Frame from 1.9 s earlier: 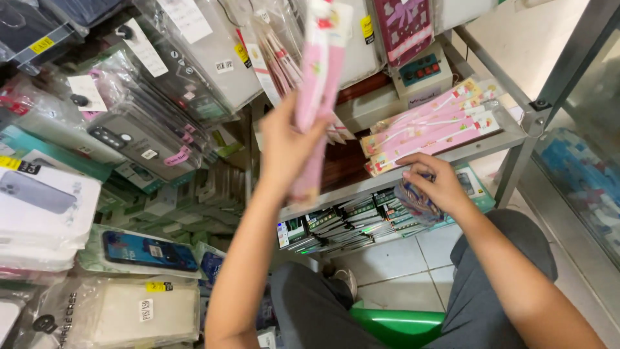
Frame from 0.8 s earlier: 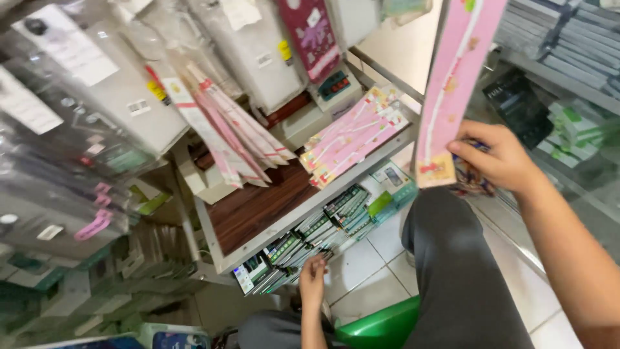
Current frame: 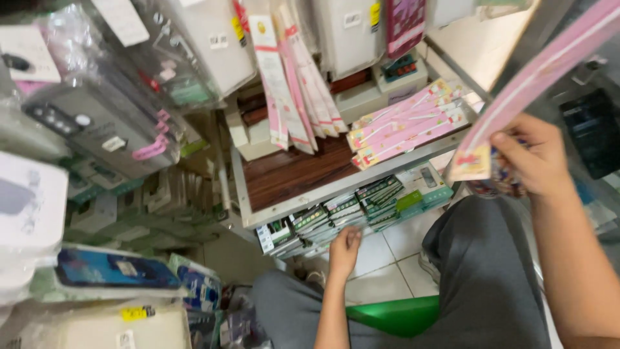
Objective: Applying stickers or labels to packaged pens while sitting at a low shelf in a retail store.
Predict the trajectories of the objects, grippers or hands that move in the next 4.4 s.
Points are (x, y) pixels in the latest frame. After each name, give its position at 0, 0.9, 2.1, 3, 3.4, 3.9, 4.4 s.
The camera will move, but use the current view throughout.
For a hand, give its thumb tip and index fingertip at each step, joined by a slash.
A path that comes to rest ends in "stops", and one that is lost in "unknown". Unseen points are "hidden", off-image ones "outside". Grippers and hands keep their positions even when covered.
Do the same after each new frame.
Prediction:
long pink plastic-wrapped packet: (523, 85) (324, 192) (295, 197) (289, 195) (294, 186) (278, 179) (296, 191)
dark patterned cloth: (507, 172) (387, 243) (432, 212) (389, 229) (309, 219) (279, 206) (284, 189)
left hand: (357, 236)/(358, 231) (347, 239)/(349, 234) (340, 228)/(345, 226) (335, 227)/(347, 229) (334, 219)/(345, 222) (331, 224)/(341, 231) (335, 228)/(343, 237)
right hand: (493, 144)/(488, 137) (365, 229)/(356, 223) (411, 194)/(413, 185) (373, 219)/(375, 211) (295, 214)/(302, 208) (271, 201)/(278, 199) (264, 177)/(272, 173)

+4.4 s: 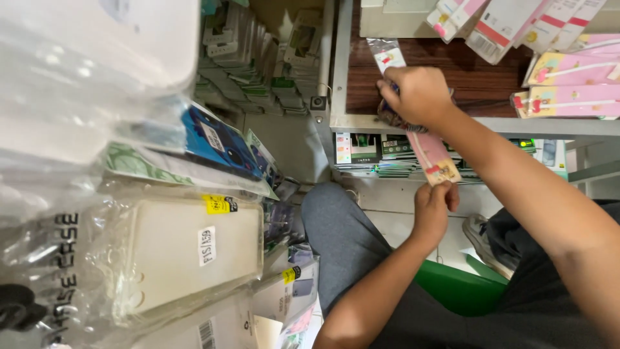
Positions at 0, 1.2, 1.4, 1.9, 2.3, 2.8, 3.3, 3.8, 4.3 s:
long pink plastic-wrapped packet: (415, 121) (416, 101) (418, 103) (425, 101) (428, 115) (420, 116) (413, 113) (427, 120) (439, 108)
dark patterned cloth: (399, 112) (425, 135) (421, 142) (445, 138) (446, 104) (440, 70) (444, 70) (457, 122) (425, 155)
left hand: (446, 186)/(454, 201) (435, 176)/(441, 193) (436, 173)/(443, 193) (442, 176)/(454, 205) (430, 173)/(435, 198) (436, 186)/(441, 213) (412, 177)/(418, 196) (420, 181)/(426, 195) (441, 180)/(445, 200)
right hand: (382, 86)/(392, 85) (408, 117)/(416, 115) (411, 157)/(422, 128) (407, 135)/(413, 123) (410, 94)/(416, 89) (409, 57)/(416, 52) (408, 54)/(417, 52) (447, 106)/(453, 101) (417, 154)/(420, 146)

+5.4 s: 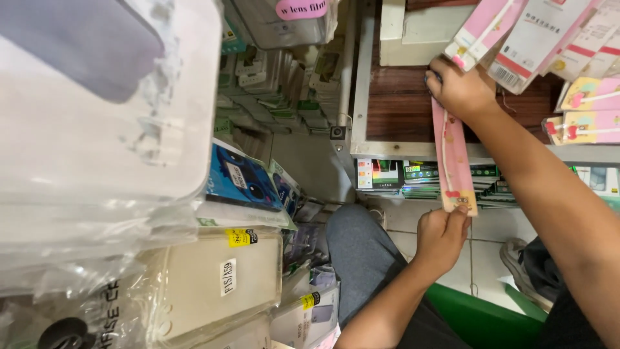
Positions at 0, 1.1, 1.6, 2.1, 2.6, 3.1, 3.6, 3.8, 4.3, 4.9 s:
long pink plastic-wrapped packet: (449, 134) (451, 133) (478, 146) (502, 146) (504, 176) (492, 153) (490, 153) (491, 156) (485, 176) (473, 162)
dark patterned cloth: (441, 78) (492, 205) (516, 209) (527, 181) (522, 131) (507, 91) (516, 95) (520, 97) (520, 132) (530, 157)
left hand: (463, 210)/(466, 236) (455, 205)/(460, 223) (478, 222)/(480, 244) (514, 247)/(505, 273) (509, 248)/(500, 272) (494, 235)/(491, 257) (502, 240)/(494, 269) (496, 240)/(497, 259) (492, 242)/(495, 261) (479, 225)/(480, 243)
right hand: (434, 75)/(438, 71) (449, 204)/(452, 193) (467, 205)/(475, 199) (475, 169)/(486, 167) (480, 124)/(491, 121) (473, 77)/(479, 75) unknown

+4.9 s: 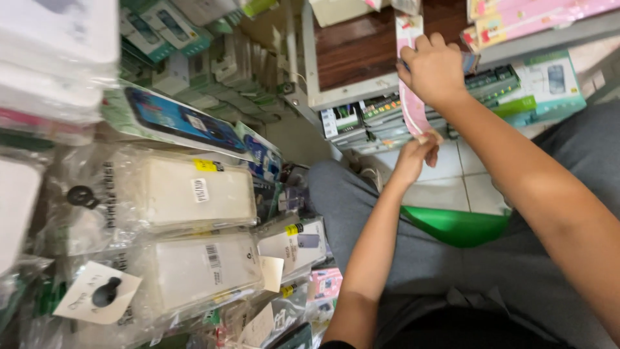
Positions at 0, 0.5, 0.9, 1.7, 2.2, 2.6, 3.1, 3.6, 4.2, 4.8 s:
long pink plastic-wrapped packet: (411, 87) (411, 78) (408, 67) (400, 77) (389, 81) (384, 86) (401, 87) (382, 82) (385, 90) (388, 86)
dark patterned cloth: (446, 66) (442, 80) (433, 100) (420, 119) (417, 127) (406, 120) (409, 103) (398, 100) (403, 63) (397, 39)
left hand: (431, 139)/(435, 154) (430, 139)/(434, 155) (430, 142)/(431, 163) (425, 144)/(426, 165) (424, 158)/(421, 171) (435, 160)/(429, 164) (429, 156)/(422, 169) (421, 143)/(417, 169) (420, 142)/(413, 165) (414, 145)/(415, 158)
right hand: (402, 63)/(411, 54) (400, 74)/(410, 65) (394, 102)/(398, 91) (397, 122)/(407, 116) (399, 132)/(407, 125) (388, 126)/(396, 117) (388, 107)/(401, 97) (379, 101)/(389, 94) (370, 68)/(377, 61) (366, 40)/(372, 33)

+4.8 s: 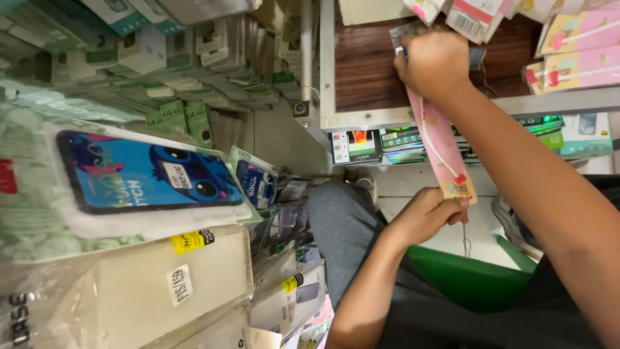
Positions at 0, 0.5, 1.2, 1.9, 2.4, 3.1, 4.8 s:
long pink plastic-wrapped packet: (433, 122) (424, 119) (422, 128) (423, 113) (421, 115) (461, 98) (434, 108)
dark patterned cloth: (444, 58) (434, 56) (460, 101) (453, 150) (451, 181) (465, 167) (471, 42)
left hand: (460, 204)/(459, 220) (452, 189)/(456, 199) (440, 188)/(435, 208) (445, 192)/(422, 212) (440, 195)/(420, 216) (462, 189)/(449, 212) (433, 167)/(443, 187)
right hand: (403, 53)/(411, 44) (396, 46)/(406, 39) (409, 95)/(421, 92) (408, 148)/(416, 145) (423, 170)/(425, 169) (445, 167)/(444, 165) (426, 22)/(430, 10)

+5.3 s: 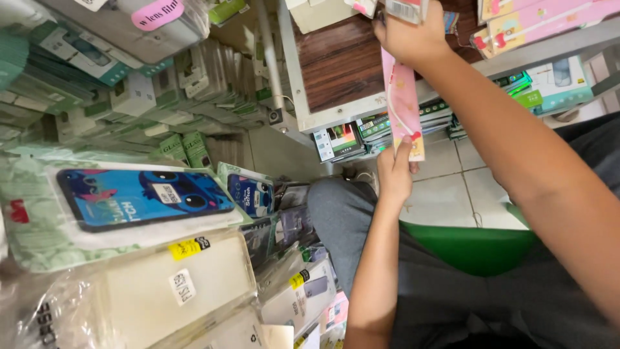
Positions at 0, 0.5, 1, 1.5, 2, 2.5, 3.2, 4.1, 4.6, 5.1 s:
long pink plastic-wrapped packet: (401, 89) (397, 96) (401, 80) (403, 88) (393, 87) (395, 90) (386, 77) (379, 83) (378, 90) (369, 71)
dark patterned cloth: (431, 25) (435, 77) (430, 120) (395, 139) hidden hidden (426, 111) (408, 54) (411, 54) hidden
left hand: (405, 140)/(417, 159) (399, 146)/(411, 163) (383, 143)/(412, 156) (377, 148)/(405, 157) (376, 146)/(382, 132) (368, 138)/(384, 132) (385, 130)/(409, 138) (398, 137)/(407, 164) (388, 135)/(401, 164) (395, 137)/(404, 163)
right hand: (380, 17)/(387, 10) (381, 80)/(389, 71) (383, 122)/(381, 109) (375, 143)/(380, 135) (373, 148)/(376, 141) (375, 152)/(379, 146) (380, 113)/(389, 107) (362, 45)/(370, 43) (370, 42)/(377, 44) (395, 126)/(400, 120)

